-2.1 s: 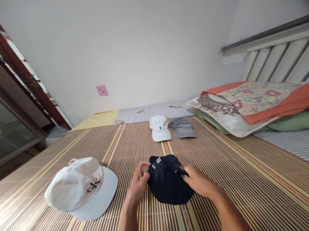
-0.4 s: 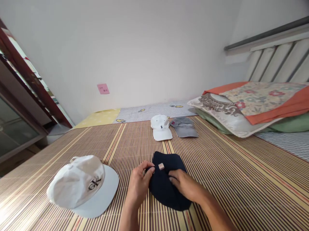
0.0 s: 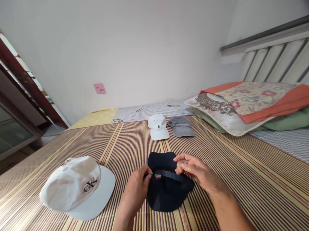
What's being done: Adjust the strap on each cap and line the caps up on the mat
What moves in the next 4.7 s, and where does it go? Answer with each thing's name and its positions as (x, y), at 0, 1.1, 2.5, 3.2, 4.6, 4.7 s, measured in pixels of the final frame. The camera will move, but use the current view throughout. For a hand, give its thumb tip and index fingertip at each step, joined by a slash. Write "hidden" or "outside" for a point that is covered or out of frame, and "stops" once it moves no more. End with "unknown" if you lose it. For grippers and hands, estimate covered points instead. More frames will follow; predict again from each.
left hand: (149, 175)/(152, 179) (157, 182)/(160, 179) (158, 177)/(157, 181) (159, 177)/(158, 182) (164, 179)/(162, 184) (164, 179)/(162, 184)
right hand: (179, 163)/(174, 162) (173, 187)/(170, 187) (169, 171)/(169, 174) (166, 178)/(167, 184) (168, 183)/(169, 186) (169, 184)/(168, 185)

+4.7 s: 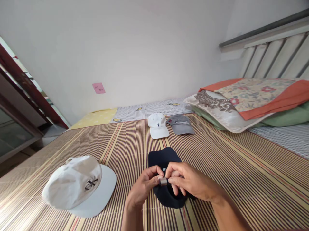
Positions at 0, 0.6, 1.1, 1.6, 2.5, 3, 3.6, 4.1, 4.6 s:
left hand: (164, 176)/(162, 181) (161, 173)/(159, 177) (161, 174)/(159, 178) (160, 171)/(160, 176) (155, 172)/(153, 176) (151, 169)/(148, 175) (154, 167)/(153, 171) (162, 175)/(160, 175) (160, 174)/(158, 175)
right hand: (168, 181)/(168, 182) (181, 171)/(179, 172) (181, 181)/(175, 181) (180, 178)/(174, 179) (185, 171)/(176, 169) (183, 172)/(184, 176) (183, 166)/(185, 170) stops

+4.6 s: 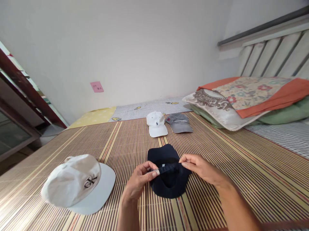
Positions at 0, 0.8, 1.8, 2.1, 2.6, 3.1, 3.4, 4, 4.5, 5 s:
left hand: (158, 171)/(157, 172) (154, 167)/(156, 168) (154, 165)/(158, 170) (156, 167)/(158, 171) (155, 166)/(154, 171) (156, 169)/(152, 172) (159, 172)/(158, 169) (160, 171)/(160, 168) (159, 171)/(160, 171) (163, 174)/(162, 174)

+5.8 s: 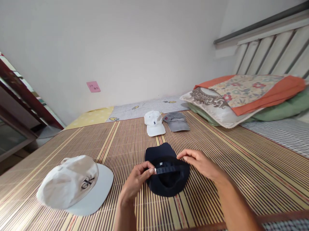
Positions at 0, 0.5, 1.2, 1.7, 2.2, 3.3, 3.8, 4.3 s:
navy baseball cap: (166, 170) (166, 172) (164, 173) (160, 177) (167, 178) (167, 179) (170, 178) (167, 178)
left hand: (155, 168)/(154, 175) (145, 164)/(149, 165) (143, 169)/(147, 171) (127, 169)/(129, 165) (138, 162)/(142, 160) (137, 159)/(147, 155) (142, 155)/(156, 153) (140, 157)/(151, 150)
right hand: (183, 157)/(178, 159) (188, 159)/(180, 157) (180, 163)/(178, 166) (186, 158)/(176, 154) unknown

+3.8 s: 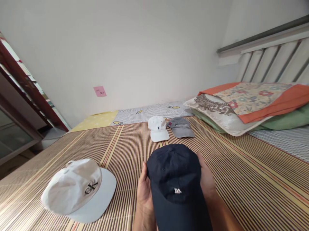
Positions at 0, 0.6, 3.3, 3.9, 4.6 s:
navy baseball cap: (176, 187) (173, 187) (173, 186) (173, 185) (170, 181)
left hand: (148, 161)/(162, 160) (145, 163)/(157, 156) (146, 164)/(151, 162) (150, 165)/(153, 163) (148, 166)/(150, 164)
right hand: (191, 153)/(179, 153) (193, 151)/(174, 149) (187, 153)/(181, 149) (187, 155)/(183, 155) (185, 156)/(183, 158)

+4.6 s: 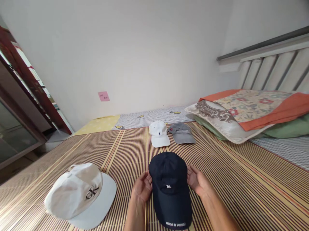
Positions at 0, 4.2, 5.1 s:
navy baseball cap: (170, 188) (141, 137) (141, 137)
left hand: (148, 172)/(150, 170) (134, 145)/(135, 145) unknown
right hand: (186, 163)/(184, 164) (193, 162)/(190, 165) (191, 162)/(188, 166)

